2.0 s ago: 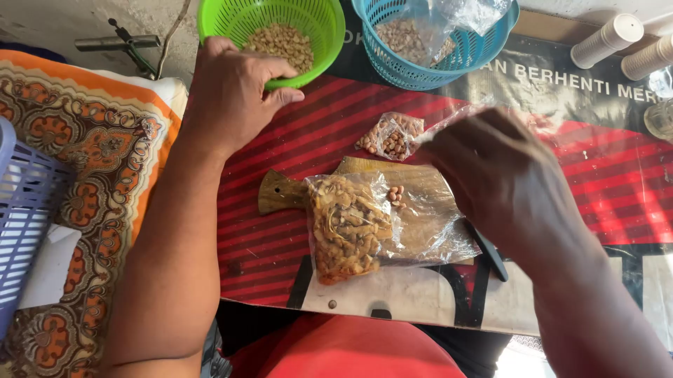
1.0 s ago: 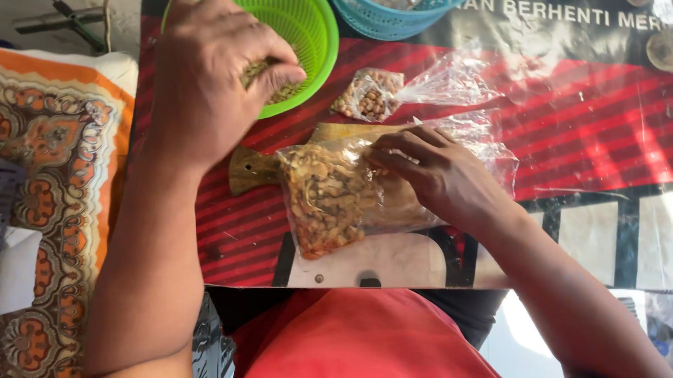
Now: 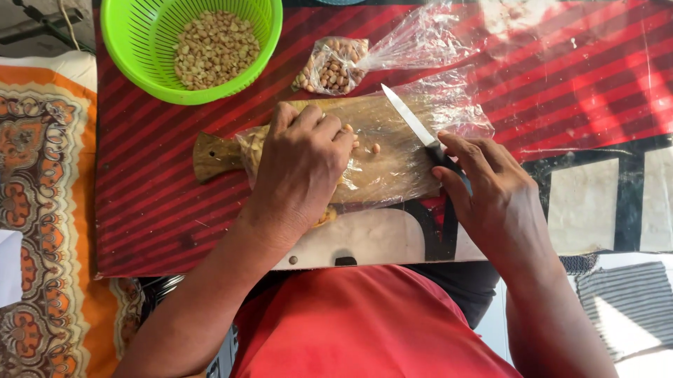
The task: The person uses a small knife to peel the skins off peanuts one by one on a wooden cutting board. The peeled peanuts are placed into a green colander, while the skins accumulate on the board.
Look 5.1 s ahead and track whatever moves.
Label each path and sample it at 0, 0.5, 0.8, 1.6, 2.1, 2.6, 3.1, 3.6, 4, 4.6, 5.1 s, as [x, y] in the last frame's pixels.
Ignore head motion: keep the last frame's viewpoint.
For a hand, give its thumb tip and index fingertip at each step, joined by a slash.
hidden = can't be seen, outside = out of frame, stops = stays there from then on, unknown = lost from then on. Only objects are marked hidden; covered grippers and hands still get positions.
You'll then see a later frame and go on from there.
small black-handled knife: [429, 142] [453, 175] [433, 197] [424, 203] [433, 203] [490, 190] [423, 144] [428, 186] [421, 186] [420, 182] [418, 178]
single peanut: [375, 148] [375, 148] [375, 148] [375, 148] [375, 148] [375, 148] [375, 148] [378, 158] [376, 167] hidden hidden
left hand: [344, 143]/[340, 147] [371, 177]/[370, 171] [365, 177]/[374, 157] [369, 176]/[369, 176] [372, 178]/[374, 173] [360, 164]/[352, 160] [231, 85]/[237, 84] [378, 168]/[380, 145] [376, 168]/[373, 158] [375, 176]/[372, 169] [374, 172]/[368, 165]
right hand: [440, 171]/[445, 136] [471, 204]/[458, 174] [460, 229]/[440, 196] [458, 245]/[426, 201] [464, 235]/[435, 204] [498, 206]/[512, 159] [425, 161]/[430, 123] [454, 220]/[432, 181] [449, 221]/[426, 184] [466, 216]/[426, 177] [462, 210]/[426, 174]

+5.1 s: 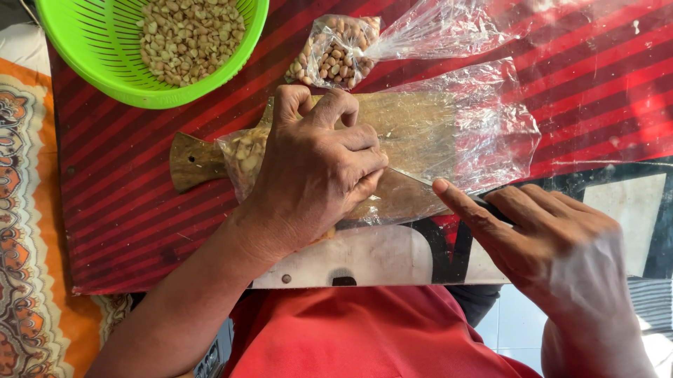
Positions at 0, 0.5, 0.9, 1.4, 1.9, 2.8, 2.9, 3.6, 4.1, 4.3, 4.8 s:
small black-handled knife: [436, 186] [448, 190] [444, 192] [445, 188] [448, 182] [446, 186] [446, 187] [443, 185] [445, 191] [448, 186] [494, 169]
left hand: [381, 171]/[374, 164] [386, 179]/[381, 168] [384, 177]/[377, 171] [386, 175]/[381, 171] [386, 179]/[377, 171] [380, 186]/[371, 176] [376, 185]/[369, 179] [378, 190]/[373, 184] [377, 191]/[370, 185] [378, 187]/[367, 184] [387, 178]/[373, 178]
right hand: [479, 212]/[440, 174] [480, 218]/[454, 181] [481, 219]/[450, 180] [481, 216]/[451, 183] [496, 200]/[453, 170] [494, 197]/[449, 174] [491, 205]/[448, 174] [490, 205]/[448, 175] [500, 201]/[454, 182] [503, 196]/[448, 173] [521, 203]/[502, 159]

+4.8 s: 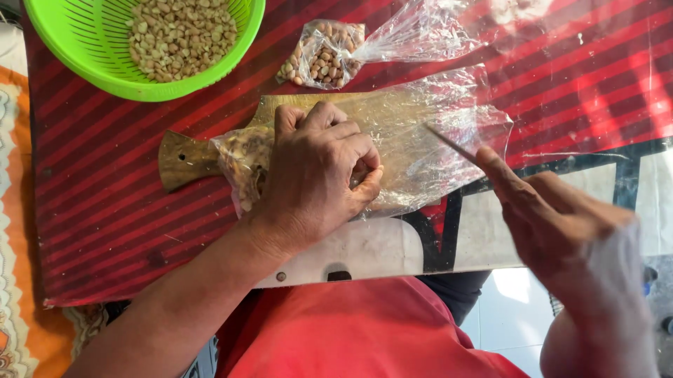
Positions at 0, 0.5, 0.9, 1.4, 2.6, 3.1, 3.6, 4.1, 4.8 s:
small black-handled knife: [480, 164] [425, 199] [422, 200] [415, 200] [432, 208] [442, 203] [444, 172] [437, 173] [473, 182]
left hand: [381, 174]/[368, 173] [382, 171]/[373, 170] [381, 172]/[372, 174] [383, 170]/[375, 166] [363, 164]/[441, 120] [374, 181]/[396, 179] [160, 45]/[172, 47] unknown
right hand: [504, 196]/[487, 154] [446, 243]/[432, 191] [446, 249]/[430, 193] [444, 249]/[422, 196] [461, 237]/[440, 202] [475, 232]/[448, 197] [447, 184]/[473, 126] [437, 183]/[450, 148] [446, 174]/[479, 135]

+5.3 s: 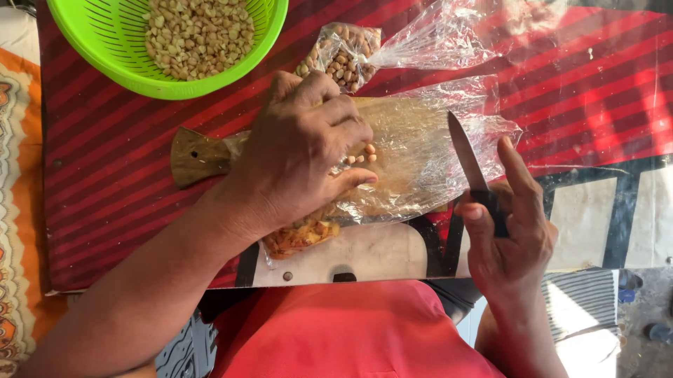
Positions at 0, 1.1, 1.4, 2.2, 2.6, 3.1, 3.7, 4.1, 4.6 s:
small black-handled knife: [478, 188] [445, 201] [441, 202] [434, 200] [431, 204] [430, 206] [447, 190] [447, 185] [500, 191]
left hand: [371, 180]/[366, 138] [377, 178]/[377, 157] [380, 178]/[381, 162] [379, 188]/[377, 180] [381, 191]/[379, 182] [384, 184]/[382, 174] [393, 191]/[397, 182] [378, 185]/[396, 184] [390, 191]/[394, 175]
right hand: [465, 198]/[509, 148] [471, 220]/[459, 195] [470, 219]/[452, 193] [460, 217]/[442, 192] [459, 217]/[437, 188] [467, 220]/[435, 190] [485, 187]/[438, 176] [484, 175]/[440, 177] [510, 197]/[501, 181]

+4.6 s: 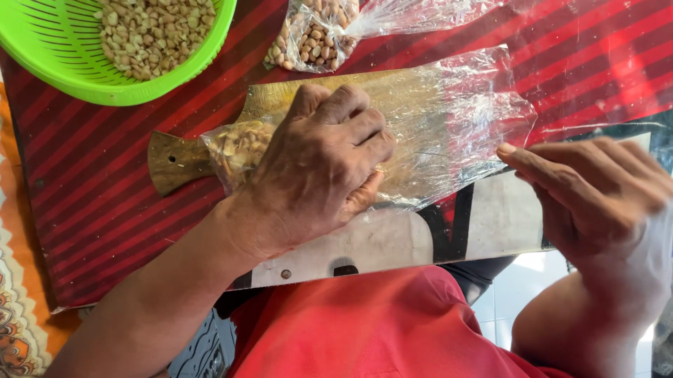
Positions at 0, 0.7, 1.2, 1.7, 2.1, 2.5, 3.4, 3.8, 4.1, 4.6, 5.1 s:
small black-handled knife: [503, 158] [455, 197] [444, 198] [440, 198] [441, 196] [438, 193] [438, 193] [437, 186] [441, 187] [438, 206] [441, 201]
left hand: [380, 168]/[384, 151] [384, 164]/[379, 151] [380, 163]/[387, 144] [384, 164]/[383, 150] [379, 166]/[382, 151] [379, 166]/[385, 159] [383, 165]/[381, 156] [380, 162]/[379, 154] [380, 166]/[372, 155] [361, 162]/[394, 97] [365, 161]/[400, 73]
right hand: [515, 162]/[504, 146] [479, 225]/[462, 188] [470, 229]/[452, 192] [468, 233]/[447, 195] [468, 227]/[450, 194] [462, 224]/[447, 188] [466, 223]/[444, 188] [458, 221]/[440, 179] [465, 215]/[447, 180] [470, 228]/[448, 197] [466, 223]/[450, 189]

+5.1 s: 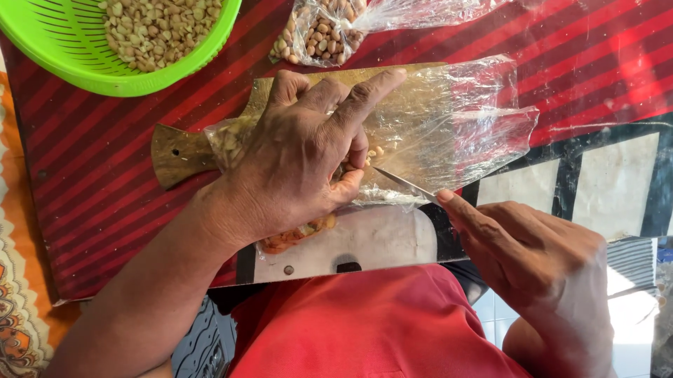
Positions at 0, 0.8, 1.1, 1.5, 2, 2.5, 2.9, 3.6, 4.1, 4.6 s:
small black-handled knife: [437, 198] [449, 188] [455, 196] [451, 193] [441, 193] [437, 190] [439, 189] [463, 189] [444, 124] [428, 121]
left hand: [363, 159]/[396, 71] [377, 151]/[407, 73] [380, 146]/[411, 89] [377, 151]/[423, 103] [375, 135]/[437, 97] [405, 165]/[460, 109] [398, 157]/[449, 111] [390, 155]/[441, 86] [354, 168]/[364, 7] [350, 165]/outside
right hand: [463, 221]/[447, 186] [472, 211]/[453, 180] [481, 210]/[465, 182] [476, 212]/[458, 180] [471, 219]/[451, 185] [471, 220]/[447, 182] [469, 214]/[445, 182] [483, 210]/[470, 177] [436, 138]/[437, 109] [378, 167]/[350, 141]

